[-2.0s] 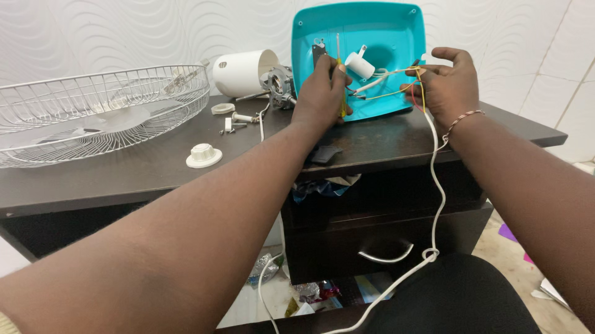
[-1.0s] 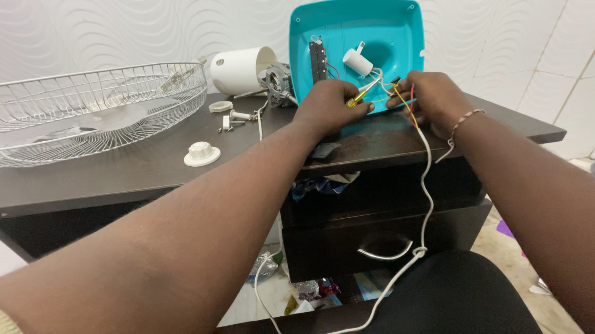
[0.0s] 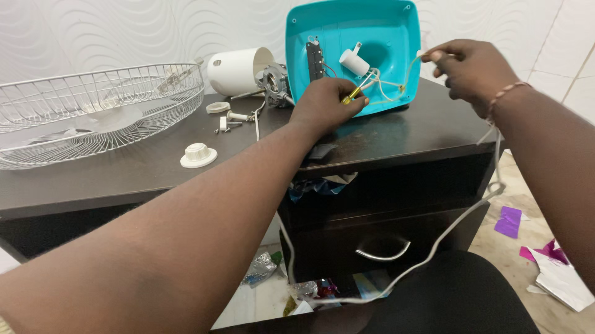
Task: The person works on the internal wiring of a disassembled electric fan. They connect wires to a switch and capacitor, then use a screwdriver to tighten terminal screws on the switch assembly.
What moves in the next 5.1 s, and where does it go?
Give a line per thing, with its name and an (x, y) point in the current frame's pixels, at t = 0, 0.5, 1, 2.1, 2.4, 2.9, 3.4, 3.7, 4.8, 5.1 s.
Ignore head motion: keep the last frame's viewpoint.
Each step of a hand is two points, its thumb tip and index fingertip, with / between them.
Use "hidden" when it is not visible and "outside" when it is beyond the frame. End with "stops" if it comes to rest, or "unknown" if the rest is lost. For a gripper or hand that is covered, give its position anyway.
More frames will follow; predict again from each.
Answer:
yellow-handled screwdriver: (356, 91) (348, 81) (348, 82) (329, 64) (322, 60) (315, 56) (316, 57) (310, 56) (311, 62) (305, 63)
white power cord: (493, 190) (463, 198) (450, 200) (450, 204) (464, 206) (465, 203) (469, 196) (466, 195) (471, 235) (450, 228)
black switch assembly: (314, 61) (314, 61) (314, 61) (312, 48) (312, 45) (312, 46) (311, 45) (311, 46) (308, 51) (305, 53)
left hand: (365, 101)/(357, 95) (364, 92)/(358, 74) (362, 93)/(356, 86) (341, 69)/(333, 64) (334, 63)/(324, 63) (326, 59)/(316, 58) (325, 60)/(313, 60) (319, 59)/(307, 56) (323, 62)/(308, 63) (312, 60)/(303, 58)
right hand: (430, 59)/(424, 65) (381, 67)/(384, 65) (411, 20)/(411, 21) (357, 64)/(359, 60) (369, 76)/(375, 61) (413, 97)/(426, 94) (443, 68)/(441, 67) (425, 60)/(429, 59) (339, 63)/(336, 51) (349, 55)/(346, 46)

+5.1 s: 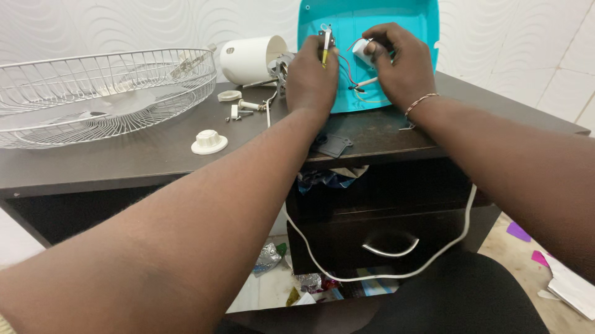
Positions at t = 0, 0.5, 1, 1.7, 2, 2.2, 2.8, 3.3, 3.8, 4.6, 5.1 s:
white power cord: (466, 229) (469, 232) (464, 231) (463, 231) (460, 232) (463, 232) (448, 234) (442, 235) (446, 237) stops
left hand: (332, 48)/(323, 45) (341, 50)/(334, 52) (345, 51)/(334, 60) (352, 52)/(343, 54) (347, 54)/(341, 58) (337, 49)/(331, 54) (333, 46)/(327, 38) (335, 48)/(326, 31) stops
right hand: (372, 44)/(369, 34) (358, 52)/(364, 48) (352, 61)/(353, 57) (356, 53)/(356, 54) (359, 54)/(359, 53) (369, 51)/(368, 47) (353, 31)/(355, 27) (350, 41)/(351, 37) (348, 39)/(347, 35) (349, 36)/(345, 36) (353, 36)/(349, 32)

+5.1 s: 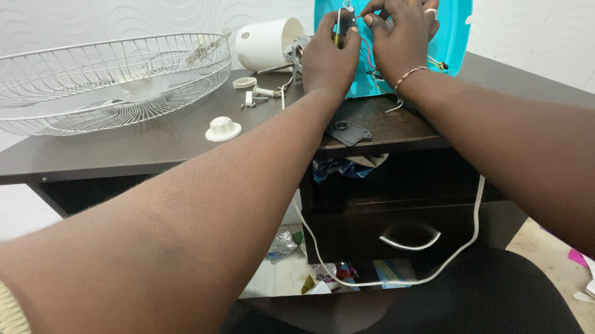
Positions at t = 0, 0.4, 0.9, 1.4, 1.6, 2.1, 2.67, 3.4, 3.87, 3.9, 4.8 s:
left hand: (354, 30)/(345, 13) (355, 30)/(346, 15) (355, 32)/(345, 13) (353, 28)/(346, 23) (352, 27)/(345, 29) (358, 32)/(343, 42) (347, 29)/(338, 40) (357, 38)/(347, 33) (351, 32)/(345, 40) (352, 31)/(345, 39) (354, 34)/(342, 14)
right hand: (374, 19)/(369, 15) (370, 22)/(369, 18) (369, 14)/(373, 9) (362, 26)/(360, 21) (363, 28)/(362, 24) (366, 35)/(364, 27) (364, 37)/(360, 31) (371, 33)/(366, 30) (366, 37)/(363, 33) (367, 36)/(363, 33) (374, 25)/(368, 27)

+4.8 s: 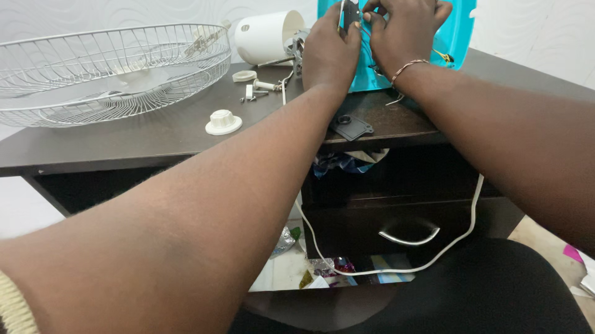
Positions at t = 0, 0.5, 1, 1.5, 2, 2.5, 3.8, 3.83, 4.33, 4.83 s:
yellow-handled screwdriver: (340, 21) (339, 22) (339, 21) (340, 20) (340, 21) (339, 20) (353, 27) stops
black switch assembly: (351, 17) (352, 17) (352, 16) (351, 15) (351, 15) (348, 15) (347, 10) (346, 10) stops
left hand: (356, 25)/(344, 4) (355, 26)/(343, 10) (355, 25)/(344, 6) (355, 24)/(344, 5) (357, 25)/(343, 4) (357, 26)/(343, 5) (355, 34)/(361, 13) (353, 31)/(358, 12) stops
right hand: (377, 16)/(370, 18) (376, 13)/(370, 11) (375, 15)/(369, 11) (374, 12)/(367, 10) (377, 12)/(369, 8) (369, 12)/(366, 10) (367, 15)/(368, 9) (367, 15)/(368, 9) (365, 14)/(367, 8) (366, 14)/(363, 5)

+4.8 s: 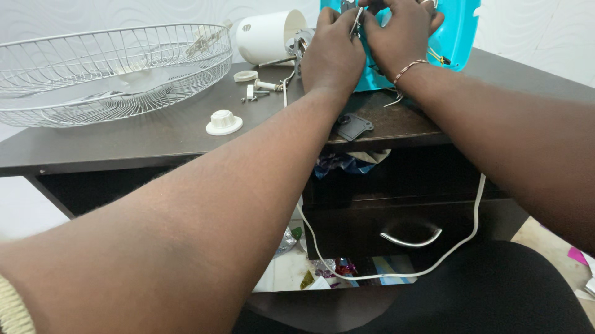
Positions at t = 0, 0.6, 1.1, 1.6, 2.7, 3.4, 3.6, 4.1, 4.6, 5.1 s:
yellow-handled screwdriver: (354, 25) (351, 21) (339, 9) hidden (270, 102) (277, 102) (277, 102) hidden hidden hidden
black switch assembly: (348, 7) (347, 7) (350, 10) (351, 20) (347, 31) (347, 31) (347, 31) (347, 31) (356, 31) (362, 30)
small metal screw: hidden hidden hidden hidden (317, 114) (315, 112) (319, 95) (351, 33) (377, 31) (368, 53)
left hand: (354, 35)/(358, 10) (353, 31)/(355, 20) (345, 18)/(334, 3) (332, 3)/(335, 3) (282, 82)/(276, 78) (285, 63)/(282, 59) (292, 32)/(288, 26) (332, 36)/(331, 28) (348, 62)/(344, 54) (354, 59)/(348, 55)
right hand: (369, 16)/(366, 6) (384, 13)/(387, 6) (405, 7)/(405, 8) unknown

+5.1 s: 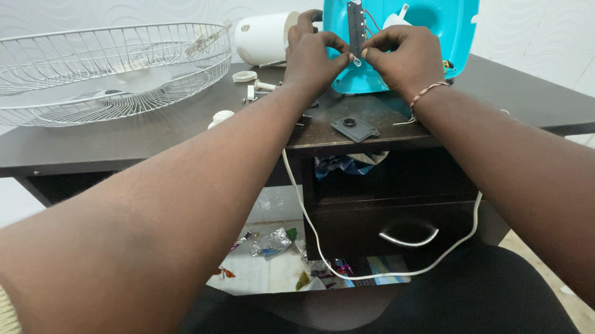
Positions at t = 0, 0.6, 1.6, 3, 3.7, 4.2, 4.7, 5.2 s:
yellow-handled screwdriver: hidden hidden hidden hidden (254, 76) (390, 14) (385, 48) (388, 58)
black switch assembly: (355, 31) (357, 31) (358, 30) (358, 18) (362, 25) (360, 33) (360, 29) (360, 26)
small metal screw: (362, 53) (357, 62) (359, 64) hidden hidden (360, 65) stops
left hand: (348, 59)/(342, 55) (350, 60)/(344, 51) (352, 66)/(347, 53) (347, 65)/(342, 37) (336, 71)/(337, 44) (355, 70)/(347, 57) stops
right hand: (365, 52)/(367, 46) (358, 65)/(375, 47) (360, 63)/(369, 64) (285, 102)/(260, 103) (261, 80)/(251, 59) (398, 17)/outside (376, 48)/(401, 36) (372, 55)/(401, 52)

